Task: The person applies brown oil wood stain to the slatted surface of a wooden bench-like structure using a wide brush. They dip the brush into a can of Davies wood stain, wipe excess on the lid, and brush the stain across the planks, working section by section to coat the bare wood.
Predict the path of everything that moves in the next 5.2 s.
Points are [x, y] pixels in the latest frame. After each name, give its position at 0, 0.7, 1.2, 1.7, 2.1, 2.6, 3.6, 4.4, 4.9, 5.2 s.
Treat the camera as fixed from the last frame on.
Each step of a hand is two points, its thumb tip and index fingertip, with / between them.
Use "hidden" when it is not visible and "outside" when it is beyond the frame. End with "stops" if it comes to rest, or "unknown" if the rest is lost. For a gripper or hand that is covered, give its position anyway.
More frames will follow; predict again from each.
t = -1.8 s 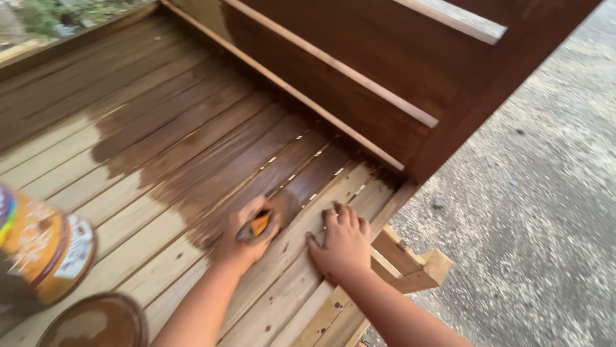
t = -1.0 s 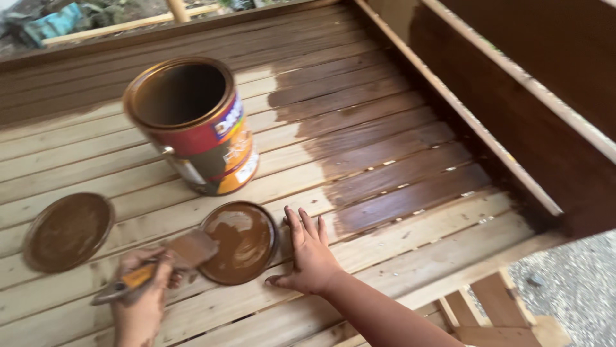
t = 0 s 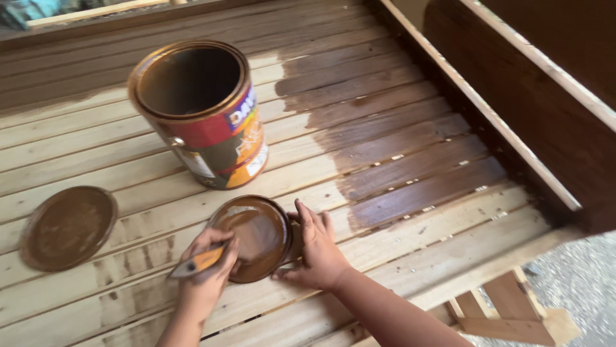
wide paintbrush with orange and grey handle: [221, 254] [378, 234] [517, 192] [526, 190] [408, 232] [380, 259] [481, 206] [425, 243] [467, 232] [546, 204]
left hand: [233, 248]/[227, 241] [394, 230]/[380, 225] [530, 193]/[515, 188] [533, 194]/[537, 188] [417, 237]/[411, 223] [381, 253]/[393, 246] [490, 212]/[479, 204] [430, 249]/[433, 236] [471, 242]/[473, 229] [549, 212]/[561, 202]
right hand: [275, 279]/[300, 201] [496, 238]/[554, 215] [546, 227]/[568, 209] [549, 237]/[586, 215] [513, 263]/[575, 255] [488, 250]/[555, 265] [488, 251]/[545, 259] [489, 256]/[542, 260] [488, 256]/[540, 260] [482, 258]/[536, 260]

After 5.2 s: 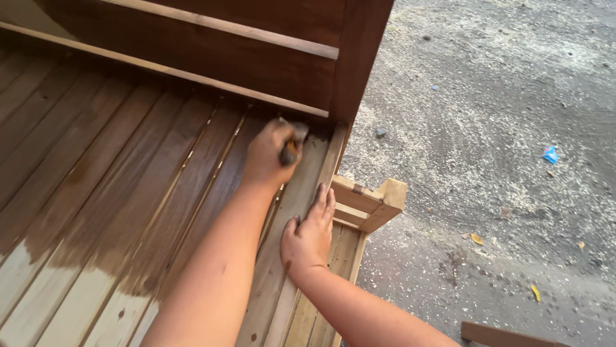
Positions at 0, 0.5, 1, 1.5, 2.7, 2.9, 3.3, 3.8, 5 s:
wide paintbrush with orange and grey handle: [293, 143] [254, 224] [209, 328] [282, 144] [250, 187] [269, 143] [236, 213] [214, 318] [241, 176]
left hand: [300, 146]/[299, 133] [265, 226]/[260, 211] [219, 319]/[215, 315] [292, 150]/[287, 143] [258, 186]/[249, 187] [279, 142]/[267, 143] [248, 212]/[236, 209] [224, 325]/[225, 284] [253, 179]/[247, 179]

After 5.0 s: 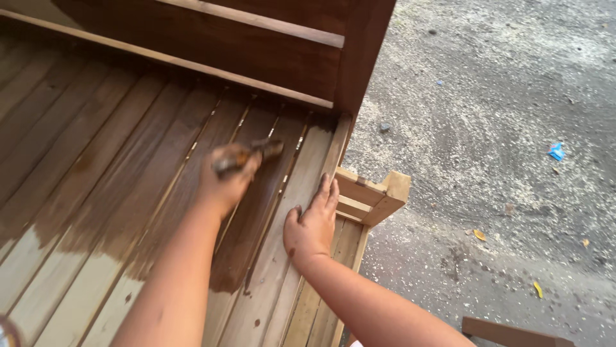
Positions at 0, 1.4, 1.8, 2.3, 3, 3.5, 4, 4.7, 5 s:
wide paintbrush with orange and grey handle: [248, 157] [192, 316] [250, 235] [291, 128] outside outside outside outside outside
left hand: [260, 160]/[254, 161] [202, 320]/[196, 297] [257, 249]/[255, 226] [299, 144]/[294, 125] outside/[158, 346] outside outside outside outside
right hand: [298, 208]/[331, 174] [303, 204]/[331, 170] [315, 175]/[346, 156] [316, 180]/[343, 161] [250, 221]/[262, 169] outside/[105, 329] outside/[111, 324] outside/[111, 321] outside/[159, 301]

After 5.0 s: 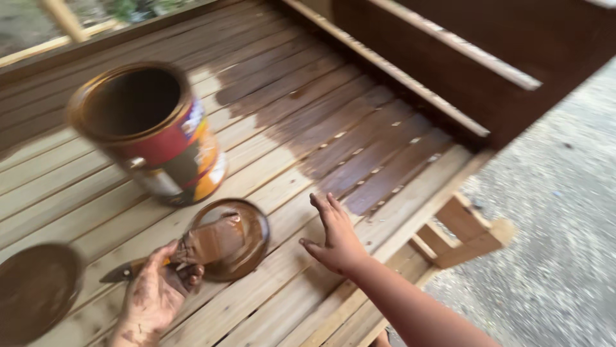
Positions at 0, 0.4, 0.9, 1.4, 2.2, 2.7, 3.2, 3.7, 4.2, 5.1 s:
wide paintbrush with orange and grey handle: [175, 257] [348, 226] [428, 182] [464, 150] [360, 243] [450, 162] [434, 176] [357, 244] [456, 157] [337, 210]
left hand: [168, 247]/[183, 247] [355, 234]/[359, 217] [434, 190]/[435, 182] [470, 160]/[464, 152] [361, 256]/[375, 238] [459, 170]/[457, 161] [441, 183]/[441, 175] [359, 253]/[375, 233] [464, 168]/[465, 157] [357, 212]/[358, 195]
right hand: [303, 243]/[314, 195] [425, 226]/[450, 205] [445, 213]/[455, 196] [449, 214]/[455, 196] [438, 210]/[448, 199] [439, 221]/[440, 205] [441, 218]/[445, 205] [439, 201]/[460, 186] [437, 205]/[459, 188] [442, 187]/[474, 172]

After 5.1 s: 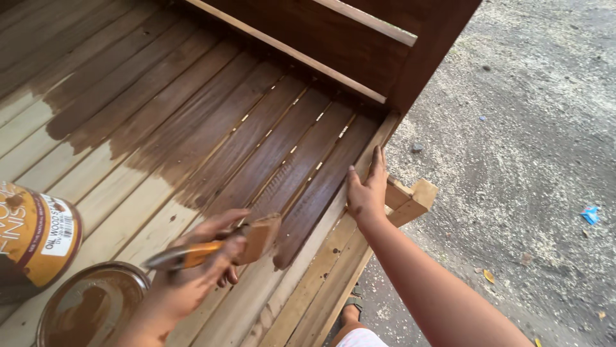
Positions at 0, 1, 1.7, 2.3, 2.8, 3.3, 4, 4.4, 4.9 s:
wide paintbrush with orange and grey handle: [217, 250] [240, 281] [349, 132] [246, 277] [337, 160] [353, 140] [286, 242] [361, 127] [391, 116]
left hand: [239, 247]/[244, 218] [259, 286]/[253, 266] [363, 134]/[352, 126] [265, 273]/[261, 251] [349, 164]/[340, 154] [365, 146]/[357, 137] [300, 247]/[294, 231] [371, 137]/[364, 126] [399, 113]/[388, 116]
right hand: [351, 167]/[379, 143] [349, 171]/[372, 148] [359, 175]/[376, 152] [361, 172]/[380, 155] [364, 176]/[381, 157] [369, 172]/[384, 154] [371, 170]/[389, 154] [373, 174]/[389, 157] [380, 170]/[397, 154]

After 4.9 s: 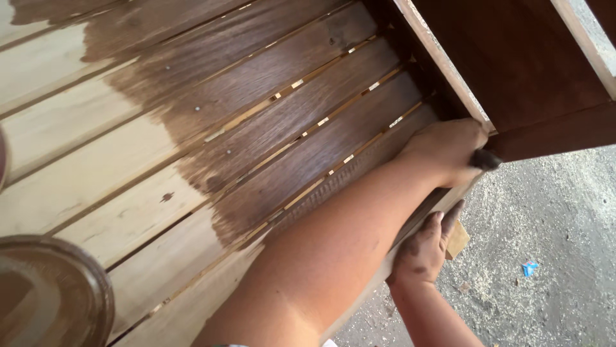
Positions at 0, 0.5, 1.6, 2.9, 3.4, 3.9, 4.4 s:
wide paintbrush with orange and grey handle: [483, 159] [354, 237] outside outside outside outside outside
round stain-coated can lid: hidden hidden outside outside outside outside [410, 325]
left hand: [499, 162]/[476, 155] [373, 250]/[367, 236] outside outside outside outside outside/[378, 336]
right hand: [438, 216]/[461, 200] [429, 203]/[448, 190] outside/[48, 63] outside outside [298, 295]/[304, 286] [426, 291]/[423, 281]

